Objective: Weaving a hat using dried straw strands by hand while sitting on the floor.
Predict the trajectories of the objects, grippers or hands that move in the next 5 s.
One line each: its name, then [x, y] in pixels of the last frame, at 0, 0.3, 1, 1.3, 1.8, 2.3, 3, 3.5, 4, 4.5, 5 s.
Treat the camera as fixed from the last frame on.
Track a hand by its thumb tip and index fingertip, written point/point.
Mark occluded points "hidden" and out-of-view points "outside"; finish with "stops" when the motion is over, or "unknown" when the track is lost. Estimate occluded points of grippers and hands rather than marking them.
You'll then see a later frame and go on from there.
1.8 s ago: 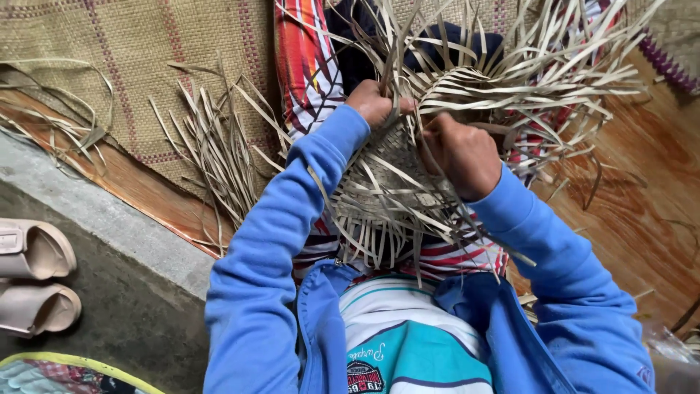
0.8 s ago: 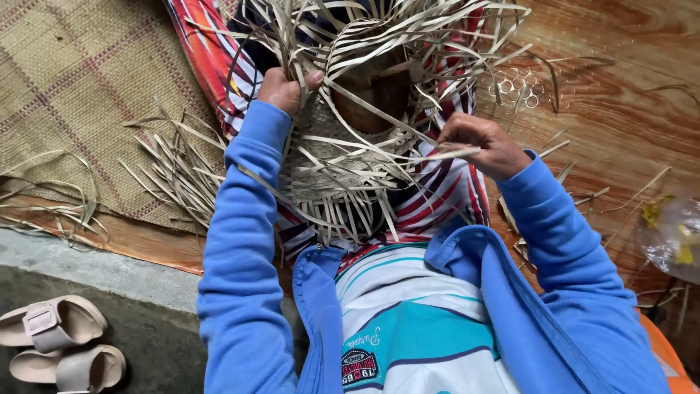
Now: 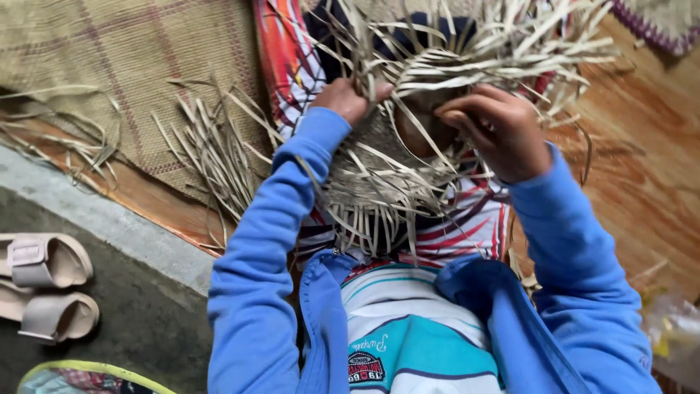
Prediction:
partly woven straw hat on a wooden form: [413, 129] [407, 127] [398, 129] [397, 127] [378, 136] [382, 125] [405, 100] [394, 108] [387, 117] [375, 132] [378, 120]
left hand: [390, 86]/[370, 96] [372, 100]/[360, 93] [371, 81]/[354, 98] [365, 87]/[342, 99] [174, 59]/[166, 66] [180, 141]/[161, 138] [303, 118]/[300, 121] [314, 132]/[312, 132] [311, 135]/[308, 140] [318, 124]/[265, 119] [334, 132]/[331, 144]
right hand: [449, 116]/[446, 111] [357, 109]/[372, 108] [453, 141]/[438, 153] [371, 118]/[355, 108] [372, 132]/[367, 125] [390, 101]/[387, 95] [376, 111]/[378, 72] [362, 132]/[370, 78] [398, 155]/[384, 138] [370, 137]/[369, 135] [346, 122]/[336, 125]

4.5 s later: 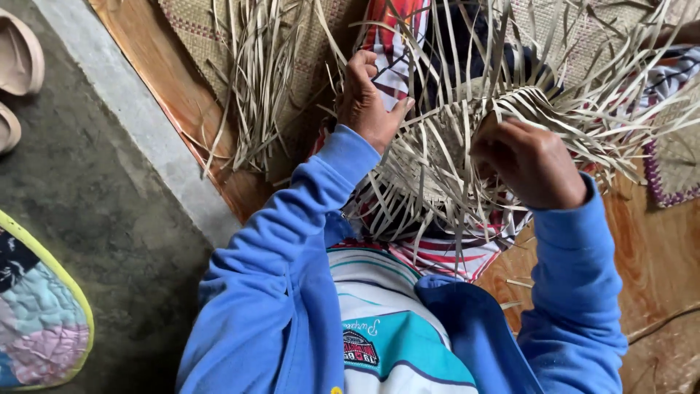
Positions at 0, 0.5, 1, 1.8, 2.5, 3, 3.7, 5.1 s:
left hand: [407, 99]/[375, 58] [416, 117]/[398, 124] [406, 119]/[400, 126] [420, 116]/[410, 117] [411, 119]/[407, 121] [412, 118]/[404, 125] [409, 120]/[411, 122] [423, 116]/[422, 117]
right hand: [476, 150]/[477, 149] [443, 118]/[437, 116] [440, 126]/[427, 108] [432, 138]/[427, 120] [421, 120]/[420, 118] [421, 102]/[430, 108] [423, 111]/[416, 114] [428, 133]/[425, 123]

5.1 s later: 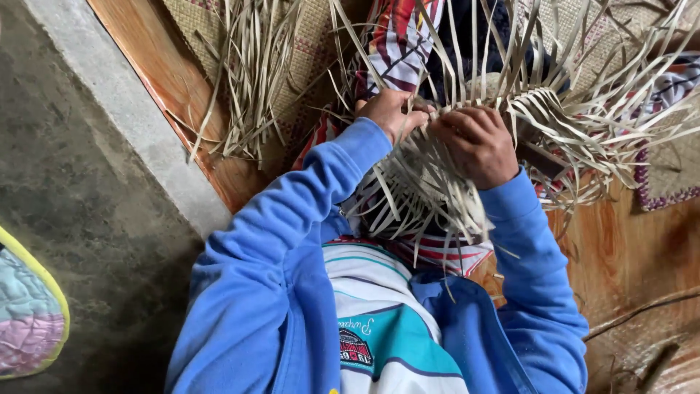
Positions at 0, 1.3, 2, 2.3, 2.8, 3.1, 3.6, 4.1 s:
partly woven straw hat on a wooden form: [476, 142] [479, 141] [483, 148] [488, 153] [491, 157] [488, 158] [491, 157] [478, 149]
left hand: [429, 117]/[427, 117] [423, 103]/[414, 103] [444, 119]/[419, 125] [432, 124]/[412, 126] [433, 121]/[426, 119] [423, 122]/[411, 126] [444, 126]/[434, 124] [452, 123]/[426, 128]
right hand: [435, 135]/[433, 124] [433, 98]/[449, 90] [443, 151]/[442, 159] [474, 132]/[467, 136] [474, 129]/[471, 136] [465, 94]/[470, 106] [490, 85]/[491, 87] [453, 132]/[458, 142]

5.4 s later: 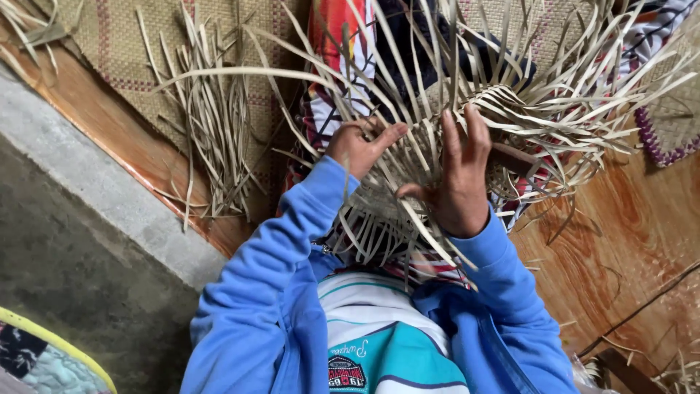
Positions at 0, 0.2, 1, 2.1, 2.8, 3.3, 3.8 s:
partly woven straw hat on a wooden form: [448, 148] [443, 147] [423, 152] [424, 152] [431, 143] [428, 151] [436, 159]
left hand: [401, 128]/[388, 142] [397, 111]/[375, 135] [312, 173]/[308, 173] [358, 160]/[360, 161] [357, 159]/[356, 161] [363, 156]/[362, 163] [377, 149]/[365, 152]
right hand: [392, 190]/[447, 111] [388, 187]/[429, 137] [431, 139]/[429, 120] [363, 162]/[357, 173] [469, 155]/[463, 130] [365, 157]/[371, 160] [359, 208]/[343, 210]

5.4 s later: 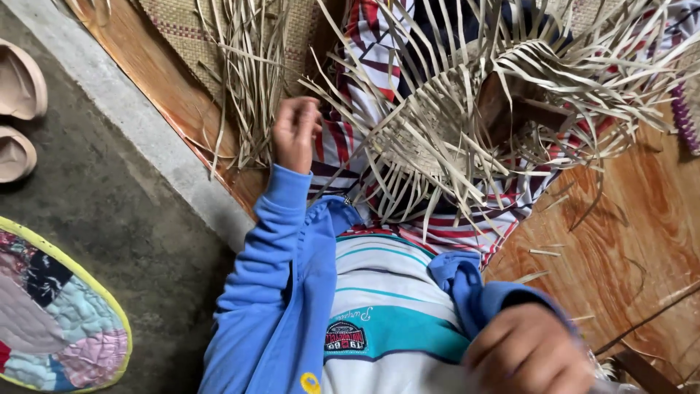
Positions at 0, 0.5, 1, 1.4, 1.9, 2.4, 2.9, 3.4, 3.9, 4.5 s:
partly woven straw hat on a wooden form: [472, 115] [479, 119] [483, 130] [477, 128] [463, 146] [470, 155] [475, 163] [460, 152] [453, 145] [445, 145]
left hand: [308, 109]/[310, 104] [358, 93]/[372, 85] [414, 47]/[440, 50] [414, 52]/[450, 62] [430, 99]/[435, 90] [388, 132]/[402, 111] [377, 209]/[371, 182] [403, 212]/[393, 197] [338, 175]/[336, 158] [389, 147]/[366, 121]
right hand: [507, 339]/[517, 348] [558, 118]/[579, 109] [523, 126]/[543, 117] [529, 125]/[542, 115] [511, 136]/[524, 125] [516, 160]/[543, 136] [489, 203]/[494, 203] [398, 254]/[393, 247] [487, 152]/[487, 135] [392, 204]/[369, 205]

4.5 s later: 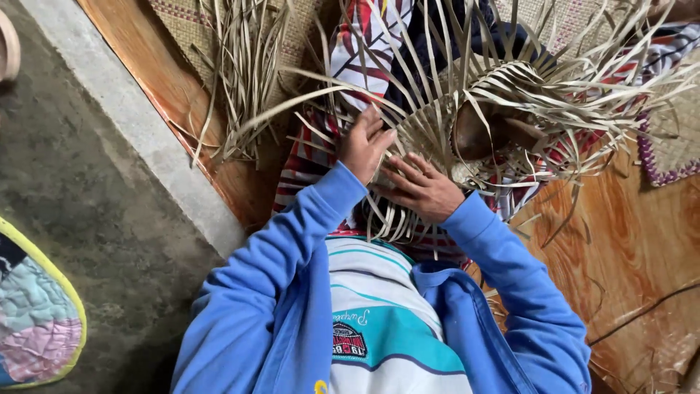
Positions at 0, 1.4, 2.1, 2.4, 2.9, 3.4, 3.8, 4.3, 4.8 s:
partly woven straw hat on a wooden form: [454, 134] [472, 140] [478, 142] [474, 143] [471, 145] [471, 143] [468, 143] [473, 142] [461, 147]
left hand: [396, 132]/[373, 105] [453, 115]/[447, 103] [448, 113]/[438, 113] [465, 113]/[441, 111] [474, 118]/[437, 113] [470, 90]/[424, 105] [442, 113]/[411, 116] [439, 115]/[416, 107] [435, 116]/[417, 107]
right hand: [396, 188]/[373, 187] [472, 121]/[478, 106] [467, 87]/[470, 87] [448, 134]/[467, 119] [463, 128]/[471, 121] [486, 130]/[484, 122] [449, 130]/[450, 132] [544, 91]/[542, 88] [510, 62]/[517, 54]

